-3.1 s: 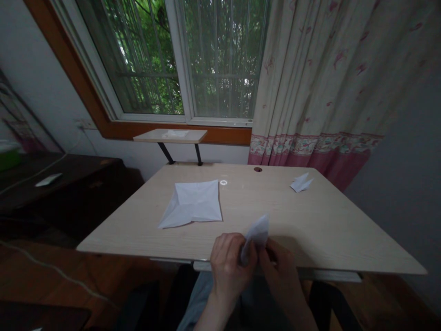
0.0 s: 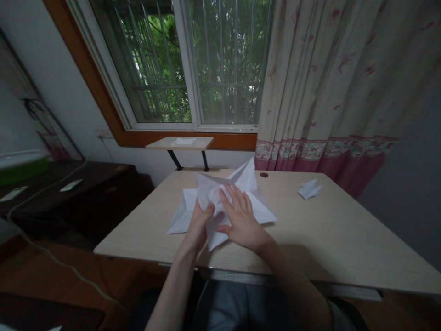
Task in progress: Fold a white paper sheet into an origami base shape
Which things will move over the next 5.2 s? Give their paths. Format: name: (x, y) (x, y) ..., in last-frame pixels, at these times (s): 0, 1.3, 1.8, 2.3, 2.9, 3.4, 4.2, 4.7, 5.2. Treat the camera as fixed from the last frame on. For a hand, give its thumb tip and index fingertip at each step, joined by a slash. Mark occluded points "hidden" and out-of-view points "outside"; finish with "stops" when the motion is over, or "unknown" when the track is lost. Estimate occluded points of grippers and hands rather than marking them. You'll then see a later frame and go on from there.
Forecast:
white origami paper sheet: (231, 198) (198, 202) stops
white origami paper sheet: (309, 190) hidden (258, 242) (261, 264) (259, 255) (266, 258) (265, 263) (268, 266) (278, 245)
left hand: (216, 200)/(214, 196) (195, 188)/(188, 180) (250, 247)/(256, 228) (254, 269)/(260, 254) (249, 246)/(247, 247) (262, 276)/(261, 263) (252, 264)/(260, 250) (255, 259)/(253, 248) (269, 297)/(284, 296)

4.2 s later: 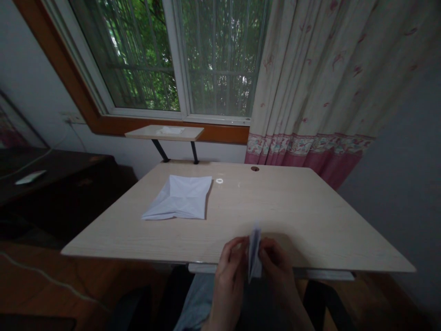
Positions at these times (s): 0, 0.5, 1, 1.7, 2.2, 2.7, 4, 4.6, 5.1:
white origami paper sheet: (254, 255) (257, 258) (267, 236) (237, 236) (250, 239) (257, 239) (258, 263) (253, 259) (244, 240)
left hand: (242, 257)/(250, 243) (245, 251)/(242, 241) (260, 289)/(273, 286) (236, 240)/(237, 236) (249, 245)/(257, 250) (243, 247)/(243, 236) (248, 255)/(248, 244) (241, 254)/(240, 259) (228, 219)/(220, 222)
right hand: (260, 250)/(259, 251) (257, 250)/(262, 234) (274, 223)/(270, 223) (249, 248)/(243, 243) (258, 247)/(258, 254) (267, 251)/(257, 248) (266, 245)/(265, 236) unknown

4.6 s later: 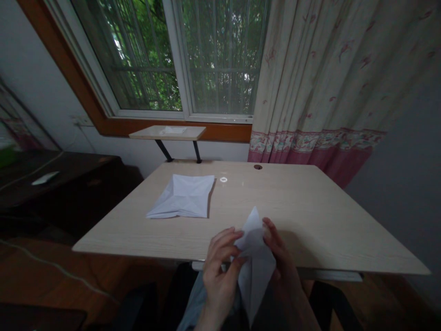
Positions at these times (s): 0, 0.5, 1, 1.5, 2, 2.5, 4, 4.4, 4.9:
white origami paper sheet: (254, 259) (245, 240) (236, 230) (192, 191) (184, 203) (187, 198) (186, 188) stops
left hand: (243, 254)/(242, 258) (230, 218)/(222, 221) (235, 219)/(221, 201) (177, 189)/(176, 185) (175, 195)/(173, 187) (169, 194)/(165, 191) (239, 229)/(240, 209) stops

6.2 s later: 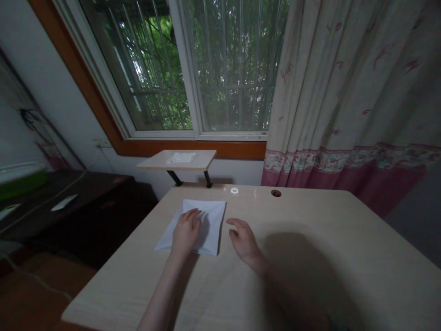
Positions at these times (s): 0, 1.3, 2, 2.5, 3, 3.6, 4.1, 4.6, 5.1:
white origami paper sheet: (198, 226) (198, 226) (202, 223) (202, 222) (221, 213) (258, 229) (263, 236) stops
left hand: (197, 217)/(202, 211) (187, 225)/(186, 218) (185, 220)/(186, 212) (183, 219)/(186, 209) (198, 211)/(200, 201) (232, 220)/(238, 216) (241, 232)/(243, 230) (244, 233)/(248, 226) (241, 233)/(251, 230)
right hand: (234, 231)/(225, 222) (224, 234)/(216, 225) (223, 232)/(218, 218) (224, 231)/(221, 216) (239, 222)/(236, 214) (281, 228)/(277, 226) (289, 231)/(285, 216) (288, 232)/(283, 217) (288, 231)/(282, 221)

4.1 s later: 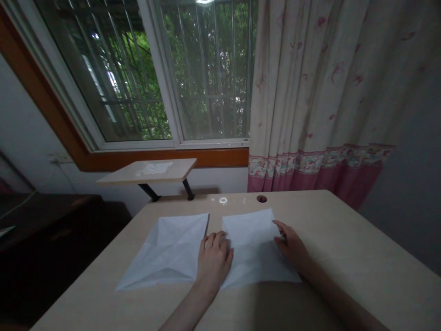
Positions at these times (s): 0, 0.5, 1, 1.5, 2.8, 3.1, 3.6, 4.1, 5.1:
white origami paper sheet: (252, 248) (254, 248) (254, 248) (256, 251) (257, 257) (259, 264) (260, 271) (257, 274) (253, 266)
left hand: (228, 247)/(230, 245) (231, 249)/(235, 239) (228, 248)/(238, 243) (227, 246)/(229, 228) unknown
right hand: (278, 238)/(272, 222) (278, 239)/(271, 224) (277, 239)/(270, 229) (278, 236)/(275, 225) (296, 223)/(281, 230) (298, 223)/(281, 238) (278, 243)/(272, 250) (269, 262)/(261, 256) (261, 278)/(253, 249)

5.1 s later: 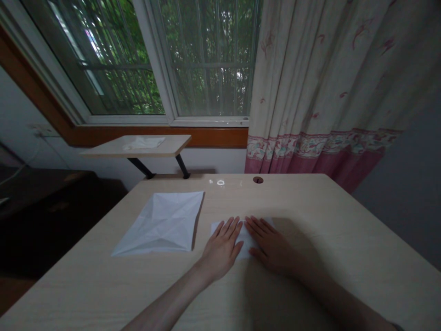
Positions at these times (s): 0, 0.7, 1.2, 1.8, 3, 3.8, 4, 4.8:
white origami paper sheet: (245, 239) (244, 235) (244, 235) (245, 234) (245, 230) (249, 240) (248, 237) (247, 229)
left hand: (243, 243)/(244, 224) (239, 237)/(240, 220) (239, 238)/(239, 219) (244, 248)/(240, 222) (236, 237)/(242, 233) (228, 229)/(234, 223) (229, 228)/(235, 217) (236, 233)/(239, 216)
right hand: (251, 249)/(245, 225) (250, 246)/(245, 222) (255, 238)/(248, 222) (256, 237)/(251, 218) (261, 238)/(252, 234) (269, 227)/(259, 221) (266, 225)/(258, 216) (260, 227)/(255, 215)

